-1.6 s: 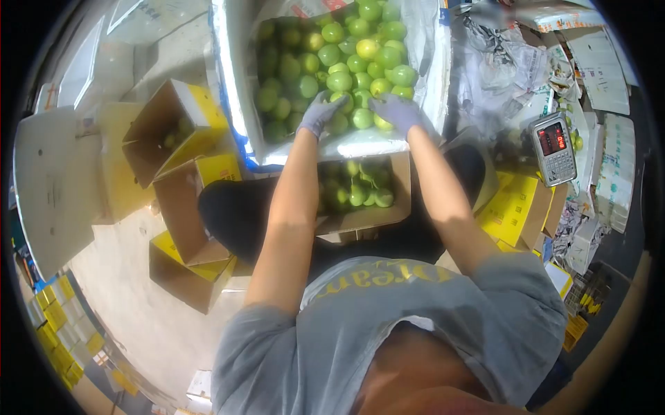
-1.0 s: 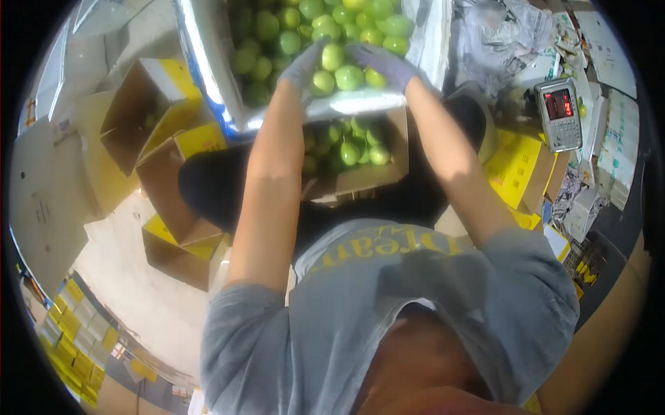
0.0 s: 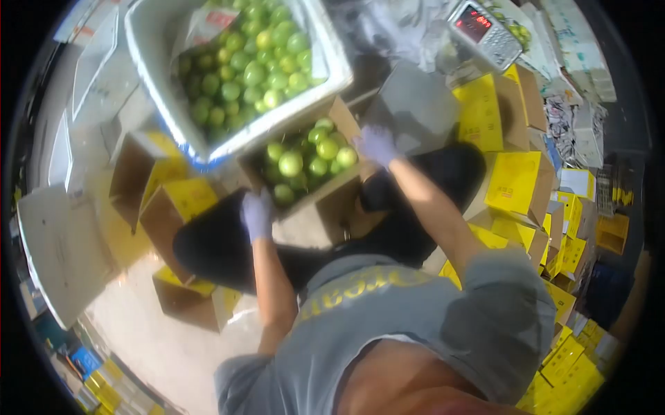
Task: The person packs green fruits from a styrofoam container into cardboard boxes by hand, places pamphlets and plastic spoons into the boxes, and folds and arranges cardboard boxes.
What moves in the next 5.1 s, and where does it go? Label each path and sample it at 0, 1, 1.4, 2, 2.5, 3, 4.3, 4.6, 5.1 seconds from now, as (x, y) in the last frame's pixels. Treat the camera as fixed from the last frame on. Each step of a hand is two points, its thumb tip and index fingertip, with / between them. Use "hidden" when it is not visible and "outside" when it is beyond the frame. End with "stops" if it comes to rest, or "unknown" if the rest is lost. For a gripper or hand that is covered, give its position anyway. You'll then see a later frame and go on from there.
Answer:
yellow cardboard box filled with fruit: (303, 161) (425, 104) stops
green fruit: hidden hidden hidden (441, 94) (513, 122) hidden hidden hidden hidden
large green fruit: hidden hidden hidden hidden hidden (447, 104) (376, 157) (374, 162) (402, 143)
left hand: (266, 189)/(258, 195) (314, 140)/(307, 155) (357, 162)/(344, 166) (356, 174)/(343, 174) (377, 169)/(361, 173) (369, 181)/(355, 179) (380, 167)/(380, 146) (363, 157)/(377, 166) (366, 167)/(372, 177)
right hand: (353, 137)/(365, 136) (454, 70)/(454, 75) (431, 80)/(437, 79) (417, 101)/(427, 88) (517, 109)/(522, 109) (443, 102)/(440, 92) (379, 179)/(381, 124) (376, 187)/(373, 139) (414, 134)/(404, 128)

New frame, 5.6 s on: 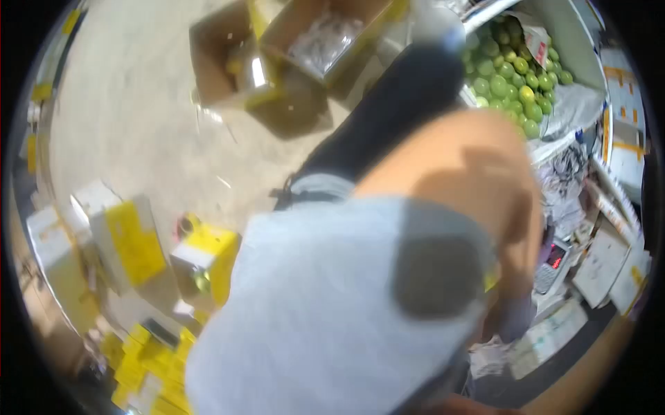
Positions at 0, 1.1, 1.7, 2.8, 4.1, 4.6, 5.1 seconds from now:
clear packet of plastic spoons: hidden (340, 45) (374, 24) (402, 48) hidden (495, 250) (495, 250)
printed pamphlet: hidden (250, 58) (250, 58) (239, 50) (514, 241) stops
left hand: (505, 313)/(509, 307) (359, 36)/(357, 25) (341, 44)/(349, 30) (231, 42)/(228, 45) (502, 170)/(499, 156) (496, 157)/(494, 145) (496, 153)/(494, 143)
right hand: (544, 233)/(556, 226) (535, 173)/(531, 170) outside (393, 20)/(396, 16) (492, 271)/(506, 271) (512, 298)/(515, 295) (500, 262)/(499, 262)

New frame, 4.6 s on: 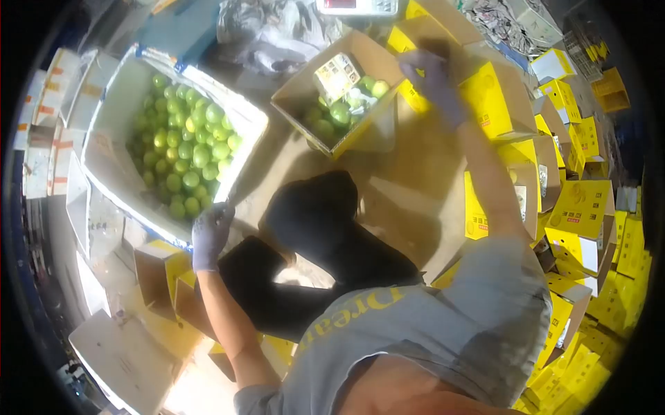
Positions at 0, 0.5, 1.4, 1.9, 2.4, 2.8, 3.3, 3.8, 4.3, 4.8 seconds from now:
yellow cardboard box filled with fruit: (338, 95) (338, 95) (338, 95) (338, 95) (338, 95) (338, 95) (371, 113) (560, 223) (570, 233) hidden
yellow cardboard box, nearly empty: (424, 57) (424, 57) (424, 57) (424, 57) (424, 57) (424, 57) (424, 57) (424, 57) (424, 57) (463, 92)
dark green fruit: hidden (377, 84) (405, 49) (389, 66) hidden hidden hidden hidden hidden hidden
light green fruit: hidden hidden (195, 156) (304, 53) hidden hidden hidden hidden hidden hidden
left hand: (231, 208)/(227, 206) (230, 208)/(226, 205) (205, 160)/(196, 148) (315, 67)/(291, 43) (208, 132)/(195, 130) (194, 183)/(185, 184) (197, 198)/(195, 195) (212, 172)/(215, 170) (248, 194)/(237, 193) (216, 212)/(208, 213)
right hand: (403, 66)/(399, 60) (377, 80)/(378, 80) (412, 37)/(401, 40) (394, 54)/(381, 53) (363, 149)/(366, 126) (372, 132)/(369, 92) (364, 117)/(374, 100) (586, 236)/(596, 234) (463, 91)/(476, 76) (480, 98)/(484, 92)

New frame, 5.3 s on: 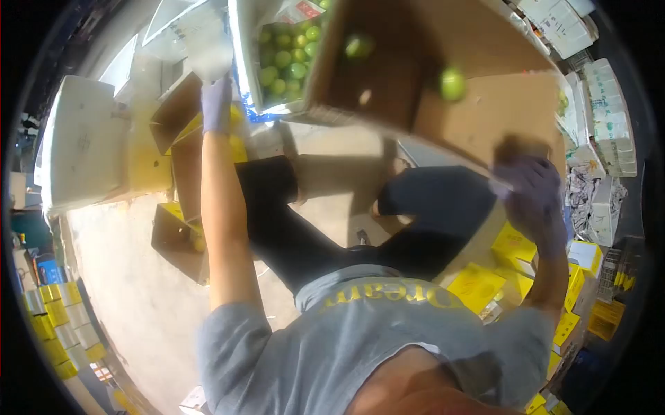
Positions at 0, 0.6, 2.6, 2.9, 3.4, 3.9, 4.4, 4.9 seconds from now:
yellow cardboard box, nearly empty: (436, 83) (333, 160) (338, 142) (336, 140) (331, 122) (325, 118) (324, 106) (324, 106)
white styrofoam fruit container: (296, 47) (313, 34) hidden (303, 18) (306, 17) (305, 6) outside outside
green fruit: (451, 84) (338, 161) stops
green fruit: hidden hidden hidden hidden hidden hidden (354, 22) (339, 24)
left hand: (223, 66)/(226, 71) (260, 99)/(240, 108) unknown
right hand: (500, 186)/(497, 172) (377, 162)/(379, 159) unknown

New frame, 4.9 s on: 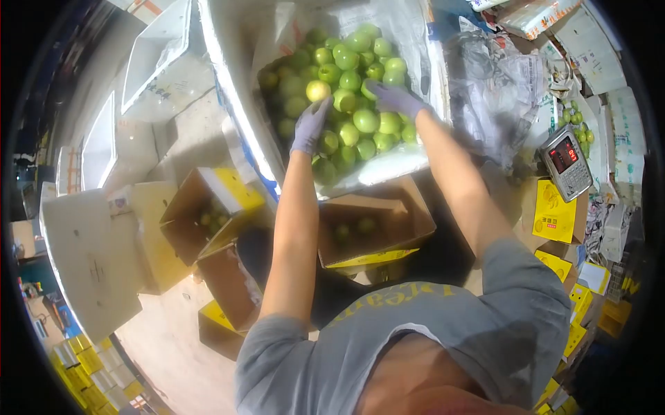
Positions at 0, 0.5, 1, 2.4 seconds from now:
yellow-green fruit: (318, 91) (371, 184) hidden hidden
green fruit: (372, 89) (391, 189) hidden hidden
left hand: (330, 102)/(327, 101) (374, 180)/(368, 168) (315, 135)/(301, 138) (322, 144)/(300, 153)
right hand: (365, 97)/(368, 98) (373, 207)/(376, 178) (376, 135)/(383, 129) (386, 131)/(400, 122)

